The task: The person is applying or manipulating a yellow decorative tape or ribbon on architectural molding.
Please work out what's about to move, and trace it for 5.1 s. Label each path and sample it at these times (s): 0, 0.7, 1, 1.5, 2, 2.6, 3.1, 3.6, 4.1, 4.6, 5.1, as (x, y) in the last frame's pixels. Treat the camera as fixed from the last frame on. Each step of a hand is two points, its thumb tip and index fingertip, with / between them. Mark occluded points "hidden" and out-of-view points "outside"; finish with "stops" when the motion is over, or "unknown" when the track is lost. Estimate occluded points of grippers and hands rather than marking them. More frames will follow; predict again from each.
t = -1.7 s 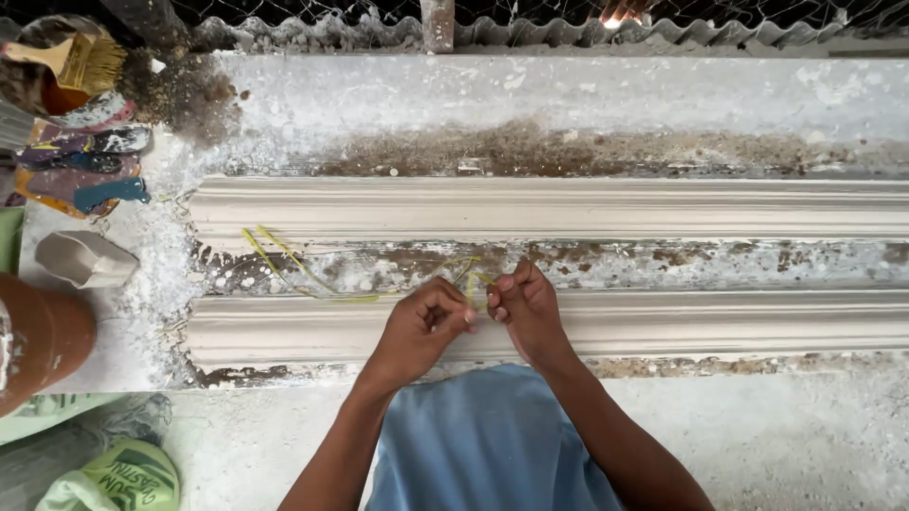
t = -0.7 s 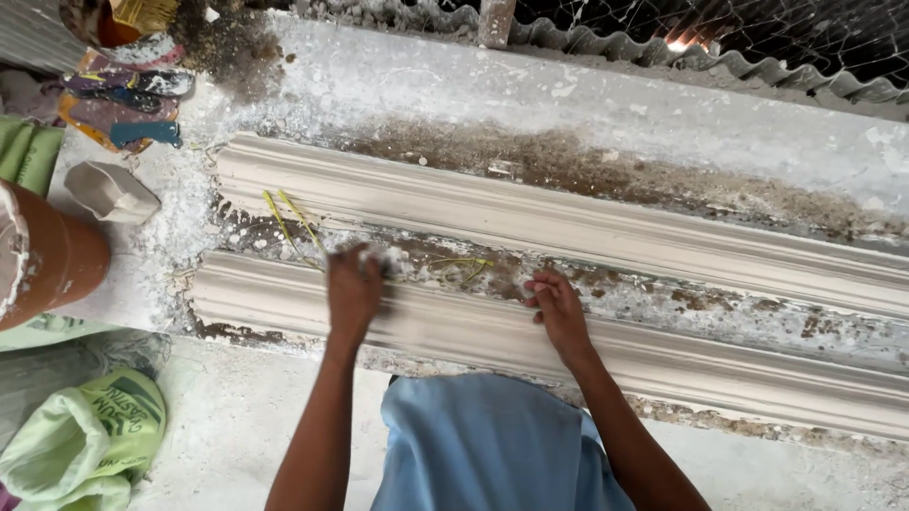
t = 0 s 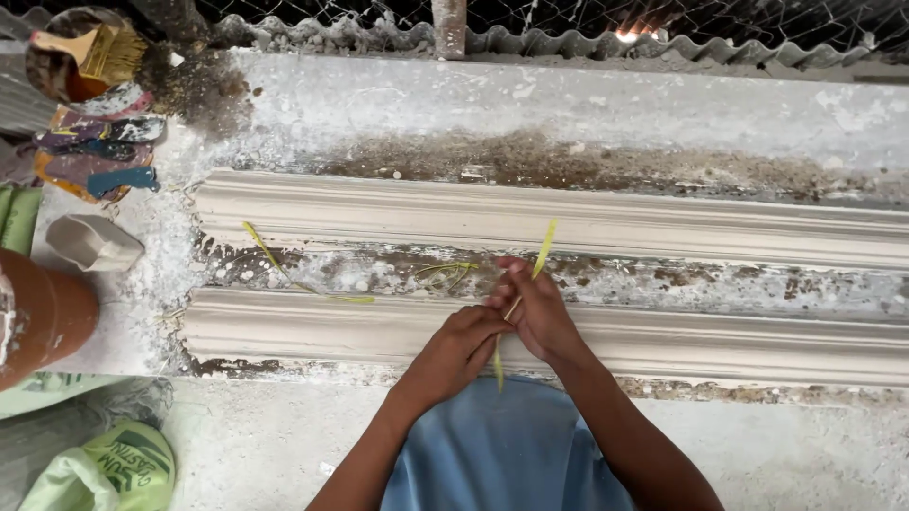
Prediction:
yellow ribbon strip: (517, 301) (518, 292) (526, 287) (519, 290) (548, 353) (538, 313) (546, 293) (526, 299) (540, 378) (514, 329) (536, 331)
left hand: (496, 341)/(509, 327) (512, 319)/(525, 340) (518, 312)/(530, 331) (514, 315)/(504, 276) (508, 344)/(532, 319) (480, 301)/(482, 298) (514, 322)/(513, 320) (510, 351)/(521, 331) (528, 389)/(537, 394) (509, 310)/(511, 318) (525, 309)/(527, 311)
right hand: (516, 270)/(494, 265) (552, 271)/(539, 276) (538, 278)/(509, 280) (524, 285)/(504, 290) (525, 324)/(509, 294) (551, 290)/(535, 266) (525, 304)/(505, 298) (525, 312)/(510, 315) (530, 384)/(521, 385) (510, 317)/(516, 319) (533, 318)/(550, 315)

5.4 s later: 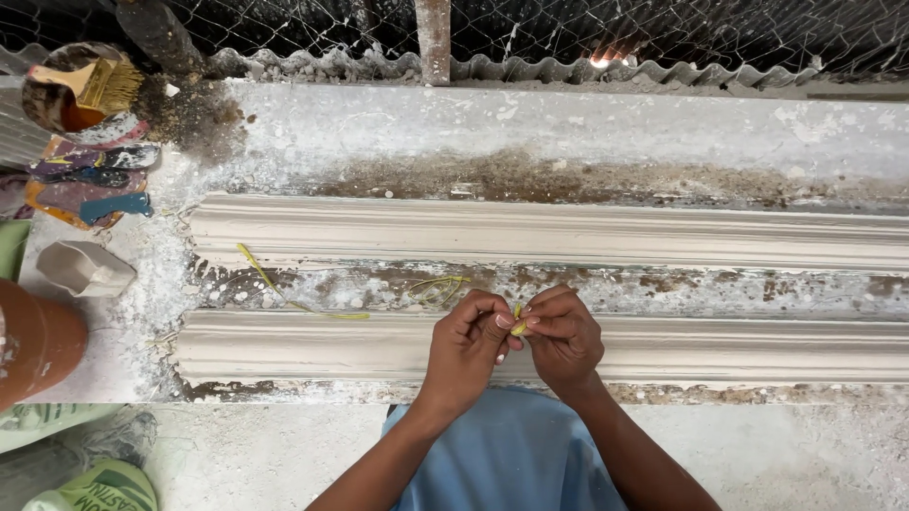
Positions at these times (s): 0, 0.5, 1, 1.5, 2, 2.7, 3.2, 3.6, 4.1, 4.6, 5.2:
yellow ribbon strip: (518, 325) (510, 309) (501, 316) (515, 306) (522, 324) (535, 331) (496, 310) (512, 328) (537, 342) (479, 325) (511, 326)
left hand: (510, 316)/(511, 319) (502, 319)/(508, 312) (493, 311)/(499, 311) (506, 310)/(505, 311) (525, 332)/(524, 303) (510, 347)/(506, 363) (480, 304)/(489, 292) (515, 360)/(527, 355) (505, 358)/(531, 382) (472, 288)/(461, 288) (495, 350)/(488, 352)
right hand: (512, 327)/(533, 323) (522, 312)/(519, 304) (503, 324)/(500, 305) (514, 314)/(510, 307) (541, 311)/(536, 307) (558, 330)/(545, 345) (543, 314)/(531, 319) (549, 310)/(540, 311) (571, 305)/(566, 316) (503, 354)/(512, 357) (531, 309)/(534, 318)

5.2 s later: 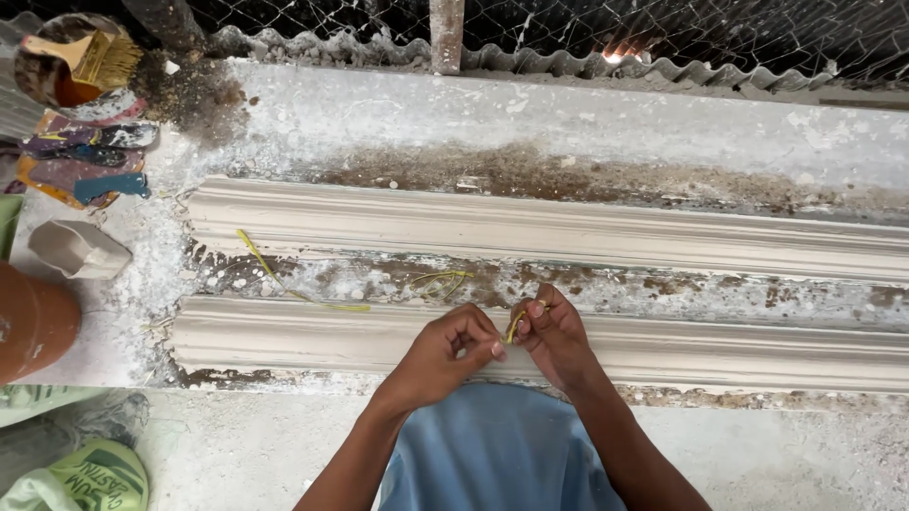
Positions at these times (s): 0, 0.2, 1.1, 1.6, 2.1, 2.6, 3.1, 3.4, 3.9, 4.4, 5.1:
yellow ribbon strip: (514, 324) (463, 322) hidden hidden hidden hidden hidden hidden hidden hidden hidden
yellow ribbon strip: (286, 290) (286, 290) (286, 290) (286, 293) (289, 295) (412, 328) (443, 322) (439, 307) (441, 294) (430, 323) (461, 284)
left hand: (497, 347)/(489, 349) (459, 312)/(450, 309) (355, 307)/(356, 296) (341, 320)/(342, 317) (358, 323)/(357, 315) (428, 346)/(431, 339) (404, 313)/(417, 310) (405, 295)/(419, 293) (418, 293)/(424, 290) (382, 324)/(400, 312) (412, 319)/(415, 318)
right hand: (535, 307)/(537, 316) (491, 347)/(499, 348) (491, 307)/(494, 292) (490, 306)/(491, 298) (500, 307)/(498, 300) (425, 301)/(391, 324) (485, 259)/(471, 270) (449, 282)/(432, 284) (437, 291)/(421, 280) (429, 332)/(429, 333) (424, 308)/(412, 295)

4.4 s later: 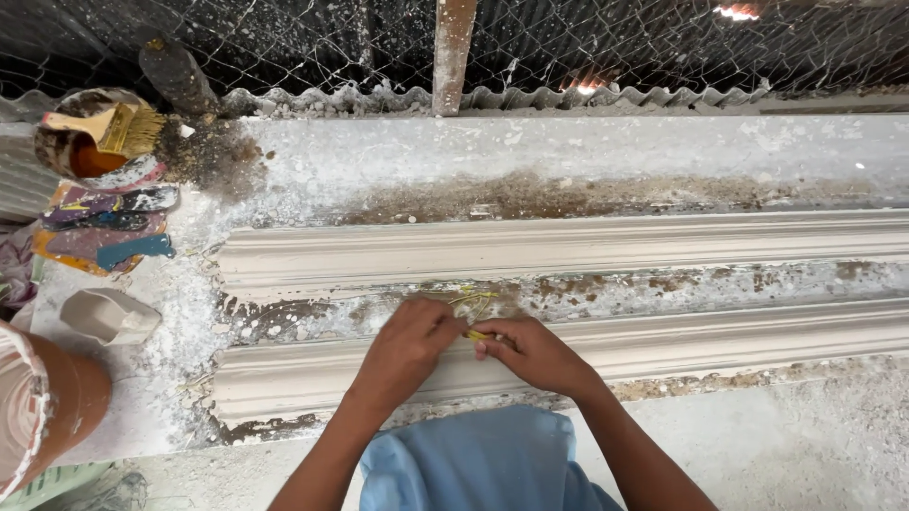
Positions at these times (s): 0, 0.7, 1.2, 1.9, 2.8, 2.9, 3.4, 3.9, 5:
yellow ribbon strip: (477, 335) (503, 294) (496, 302) (500, 350) (491, 334) (491, 331) (485, 327) (476, 319) (502, 313)
left hand: (445, 338)/(461, 323) (471, 330)/(472, 328) (490, 353)/(489, 339) (487, 370)/(496, 365) (481, 328)/(483, 331) (480, 328)/(487, 328) (481, 336)/(487, 331) (473, 326)/(478, 327) (492, 327)/(495, 318)
right hand: (480, 343)/(478, 345) (479, 318)/(461, 309) (495, 326)/(487, 328) (495, 372)/(491, 372) (491, 335)/(505, 330) (491, 333)/(504, 329) (493, 321)/(487, 315) (485, 334)/(482, 324) (534, 301)/(530, 293)

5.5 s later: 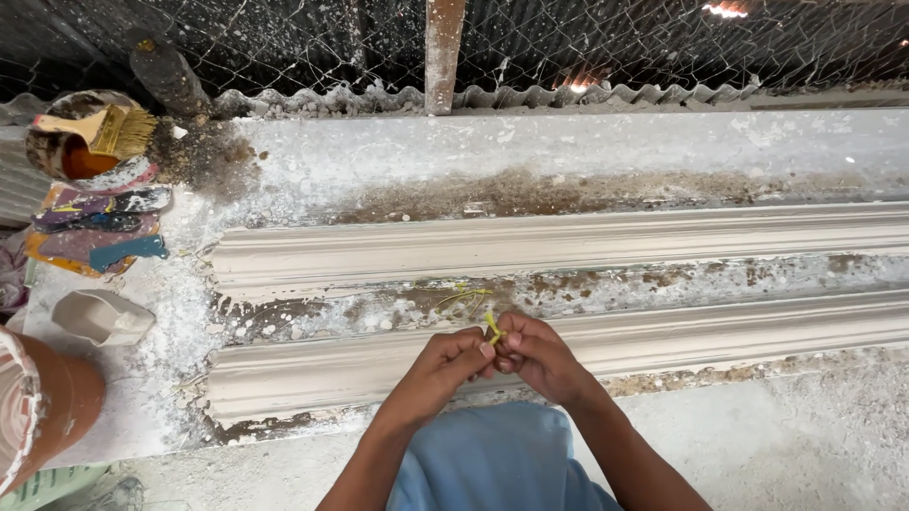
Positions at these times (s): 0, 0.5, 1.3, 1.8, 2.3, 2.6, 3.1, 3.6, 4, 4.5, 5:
yellow ribbon strip: (493, 329) (489, 326) (477, 351) (525, 343) (497, 318) (532, 311) (531, 306) (486, 322) (491, 327) (451, 324) (443, 301)
left hand: (489, 348)/(489, 373) (475, 340)/(491, 329) (478, 331)/(476, 325) (526, 368)/(532, 372) (481, 296)/(476, 298) (501, 313)/(522, 330) (538, 331)/(536, 337) (465, 290)/(456, 286) (468, 338)/(482, 345) (425, 304)/(421, 303) (417, 287)/(414, 287)
right hand: (513, 333)/(507, 345) (504, 324)/(491, 329) (492, 375)/(502, 377) (532, 318)/(532, 326) (516, 345)/(527, 342) (561, 291)/(561, 299) (557, 296)/(555, 301) (513, 343)/(526, 342) (511, 313)/(514, 320) (470, 337)/(475, 338) (462, 301)/(466, 300)

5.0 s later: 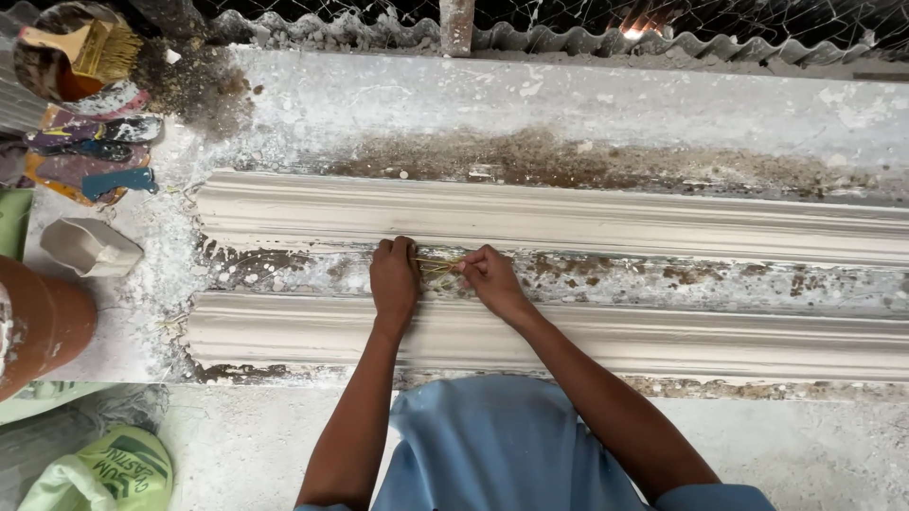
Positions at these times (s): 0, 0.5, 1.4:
yellow ribbon strip: (439, 264) (448, 282) (478, 277)
bunch of yellow ribbon loops: (442, 264) (454, 271) (487, 273)
left hand: (411, 246)/(410, 246) (414, 261)/(414, 265) (452, 274)/(453, 269)
right hand: (460, 265)/(466, 265) (490, 273)/(492, 271) (497, 275)/(502, 254)

